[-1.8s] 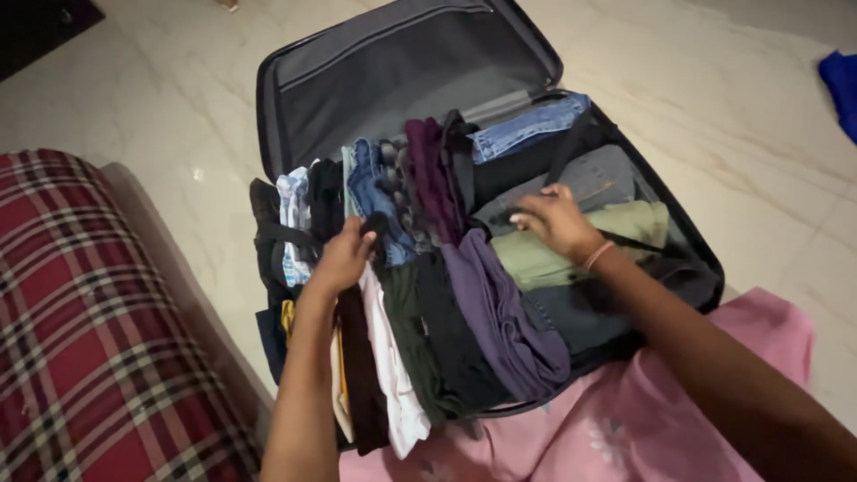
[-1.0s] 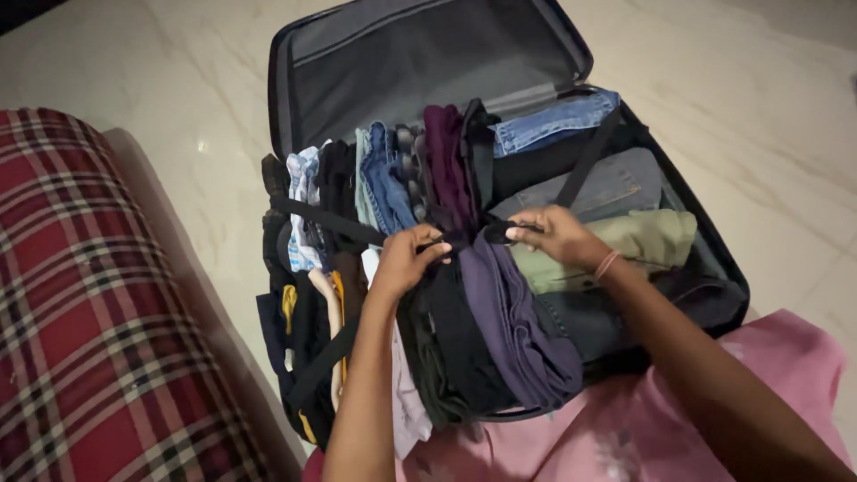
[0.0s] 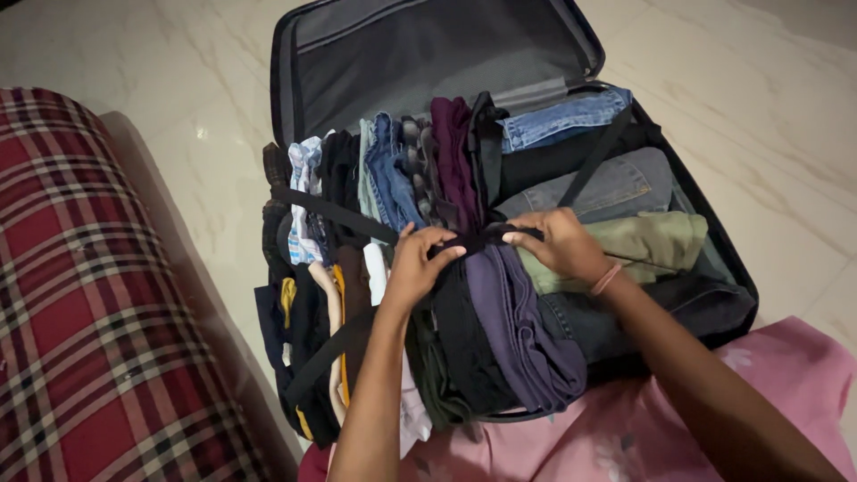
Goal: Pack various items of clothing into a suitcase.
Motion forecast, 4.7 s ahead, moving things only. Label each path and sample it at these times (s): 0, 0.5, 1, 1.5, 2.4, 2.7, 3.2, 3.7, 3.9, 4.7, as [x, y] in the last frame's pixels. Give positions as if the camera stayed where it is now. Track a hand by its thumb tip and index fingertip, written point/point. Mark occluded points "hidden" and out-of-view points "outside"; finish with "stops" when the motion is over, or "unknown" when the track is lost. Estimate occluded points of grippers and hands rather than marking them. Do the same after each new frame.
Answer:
black suitcase strap with buckle: [458, 242] [405, 215] [356, 198] [382, 176] [403, 232] [397, 230] [389, 208] [474, 215] [465, 226] [462, 228]
black suitcase strap with buckle: [501, 234] [542, 201] [572, 206] [546, 214] [551, 225] [550, 225] [548, 226] [548, 225] [548, 219] [546, 190]
left hand: [462, 252]/[453, 241] [408, 215]/[402, 219] [355, 218]/[353, 179] [376, 198]/[376, 173] [420, 238]/[393, 226] [404, 224]/[395, 227] [382, 215]/[377, 198] [468, 221]/[466, 215] [466, 231]/[462, 229] [462, 234]/[459, 233]
right hand: [506, 242]/[508, 227] [547, 210]/[547, 193] [587, 206]/[576, 185] [560, 220]/[536, 194] [551, 235]/[534, 206] [551, 235]/[534, 207] [549, 231]/[535, 208] [548, 231]/[532, 208] [550, 229]/[545, 206] [561, 198]/[542, 183]

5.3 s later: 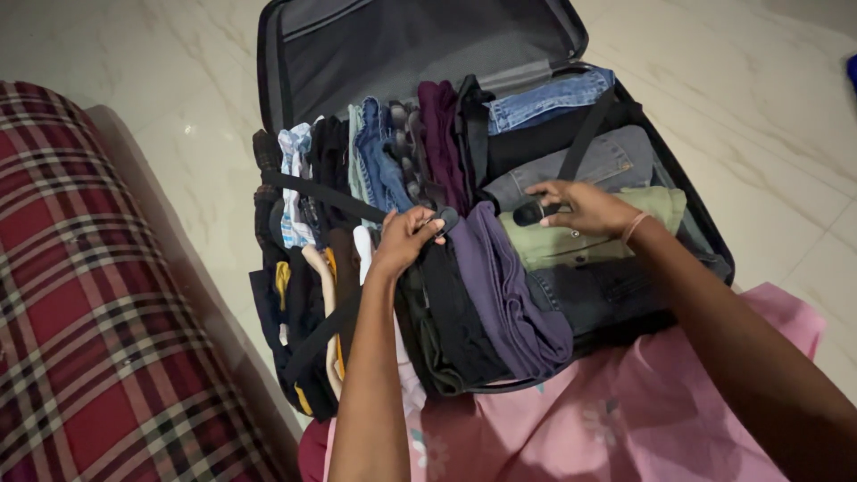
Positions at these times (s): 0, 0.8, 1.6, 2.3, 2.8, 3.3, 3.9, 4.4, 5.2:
black suitcase strap with buckle: [442, 218] [422, 185] [447, 197] [448, 204] [446, 201] [452, 206] [452, 203] stops
black suitcase strap with buckle: [530, 213] [533, 159] [480, 187] [482, 196] [471, 201] [476, 205] [476, 203] [484, 205] [484, 203]
left hand: [442, 223]/[441, 225] [427, 195]/[426, 196] [449, 211]/[448, 207] [454, 216]/[451, 214] [451, 210]/[452, 210] [453, 208]/[454, 207] [457, 205]/[453, 206] [464, 219]/[451, 193] [464, 221]/[455, 197]
right hand: [541, 225]/[523, 193] [522, 170]/[527, 174] [491, 191]/[483, 194] [485, 197]/[488, 195] [471, 208]/[472, 206] [470, 231]/[464, 200] [467, 225]/[460, 200] [471, 223]/[464, 198] [473, 221]/[465, 198]

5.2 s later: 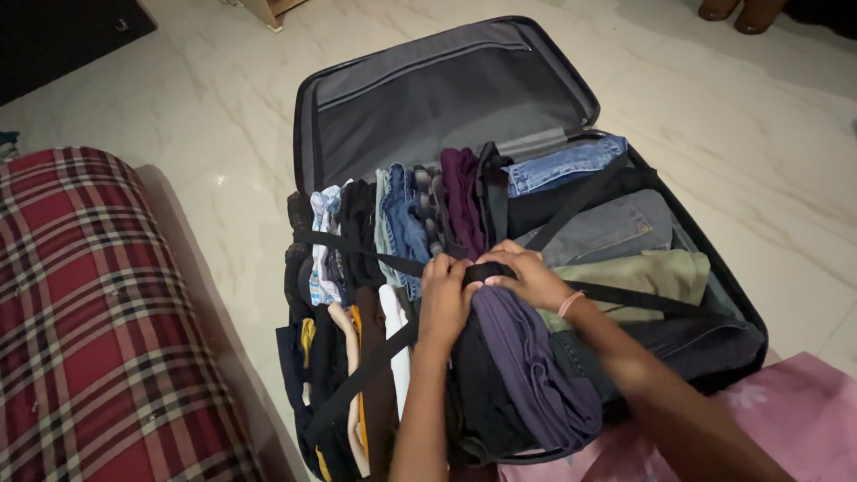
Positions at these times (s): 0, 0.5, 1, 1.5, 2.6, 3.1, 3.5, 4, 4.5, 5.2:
black suitcase strap with buckle: [473, 272] [436, 277] [436, 277] [436, 277] [436, 277] [436, 277] [436, 277] [436, 277] [440, 294] [453, 294]
black suitcase strap with buckle: [499, 270] [495, 275] [495, 275] [495, 275] [495, 275] [495, 275] [495, 275] [495, 275] [479, 284] [485, 282]
left hand: [481, 285]/[471, 263] [502, 303]/[453, 254] [505, 311]/[450, 254] [490, 298]/[408, 259] [348, 260]/[285, 247] [333, 256]/[284, 245] [340, 235]/[299, 234] [363, 250]/[322, 243] [473, 308]/[461, 280] [471, 303]/[464, 280]
right hand: [489, 285]/[481, 262] [480, 275]/[477, 248] [443, 240]/[441, 208] [441, 244]/[437, 209] [446, 220]/[457, 185] [448, 223]/[455, 190] [452, 223]/[457, 194] [452, 221]/[460, 192] [478, 287]/[477, 275] [481, 292]/[479, 278]

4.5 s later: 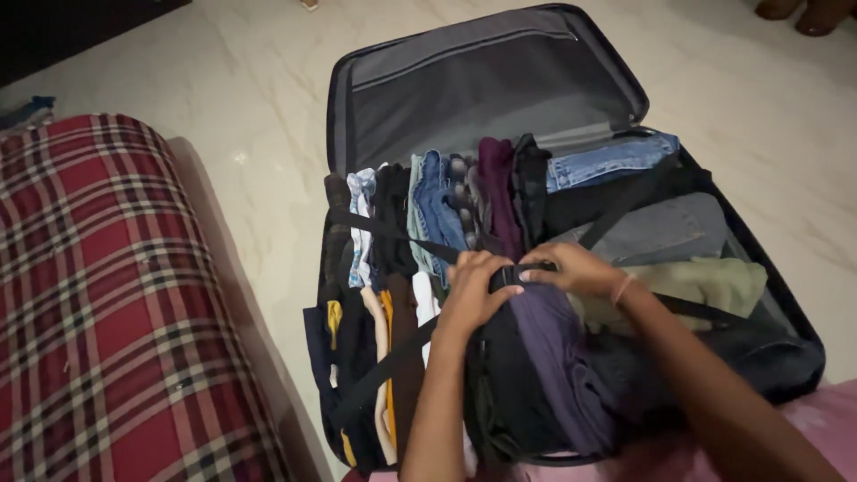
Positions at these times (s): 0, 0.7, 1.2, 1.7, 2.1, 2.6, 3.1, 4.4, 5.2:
black suitcase strap with buckle: [498, 274] [509, 275] [510, 278] [502, 278] [433, 251] [420, 257] [443, 267] [425, 284] [436, 275]
black suitcase strap with buckle: [530, 269] [533, 268] [537, 272] [548, 271] [571, 264] [577, 268] stops
left hand: [520, 294]/[509, 264] [516, 288]/[511, 264] [518, 279]/[514, 270] [520, 273]/[502, 273] [462, 241]/[434, 242] [426, 247]/[398, 230] [445, 290]/[407, 259] [427, 294]/[415, 274] [429, 292]/[419, 286]
right hand: [525, 273]/[523, 261] [525, 278]/[523, 264] [527, 281]/[530, 267] [547, 283]/[541, 264] [553, 273]/[553, 263] [447, 241]/[434, 245] [448, 248]/[442, 250] [454, 269]/[452, 270] [441, 284]/[442, 268]

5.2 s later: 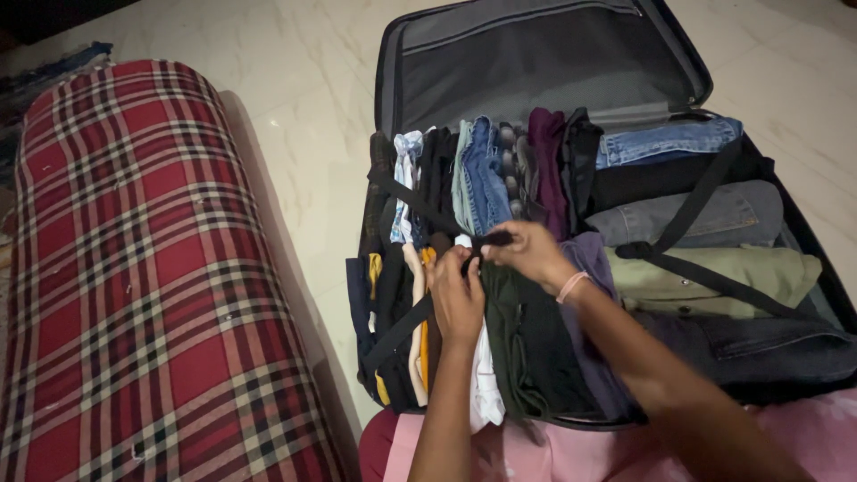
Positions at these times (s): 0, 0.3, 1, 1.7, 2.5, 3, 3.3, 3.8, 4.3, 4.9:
black suitcase strap with buckle: [490, 241] [499, 231] [501, 193] [495, 227] [499, 247] [499, 248] [520, 243] [506, 251] [506, 245] [505, 244]
left hand: [473, 260]/[464, 253] [470, 259]/[461, 252] [456, 260]/[442, 231] [469, 267]/[466, 229] [488, 262]/[466, 228] [484, 261]/[474, 231] [487, 263]/[476, 230] [484, 268]/[489, 239] [490, 261]/[484, 237] [439, 219]/[427, 208]
right hand: [485, 254]/[486, 239] [504, 238]/[498, 226] [498, 208]/[491, 199] [494, 235]/[495, 224] [508, 253]/[509, 239] [493, 254]/[496, 247] [517, 255]/[522, 241] [508, 264]/[507, 245] [502, 252]/[507, 241] [508, 249]/[511, 235]

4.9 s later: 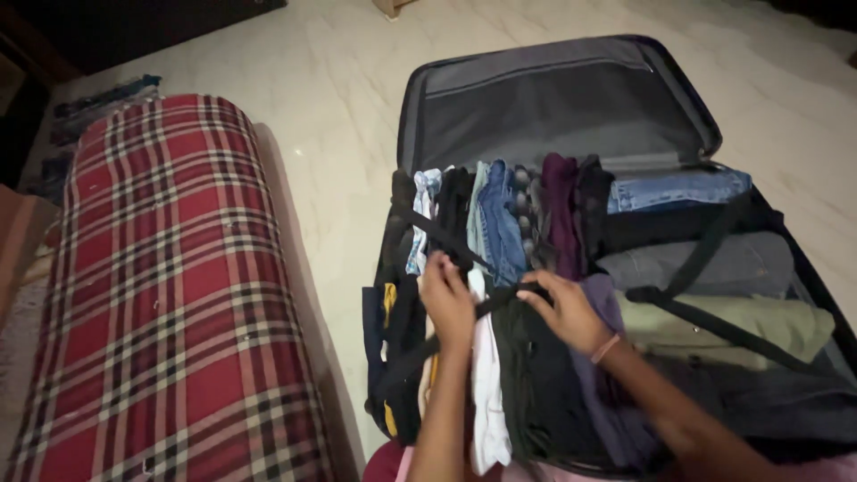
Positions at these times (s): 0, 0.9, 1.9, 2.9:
black suitcase strap with buckle: [520, 289] [473, 269] [543, 280] [580, 277]
black suitcase strap with buckle: [647, 295] [647, 295] [647, 295] [679, 291]
left hand: [454, 261]/[443, 249] [384, 199]/[384, 202] [535, 282]/[538, 271] [596, 277]/[583, 271]
right hand: [522, 295]/[526, 280] [501, 287]/[505, 275] [551, 278]/[547, 277] [654, 294]/[671, 277]

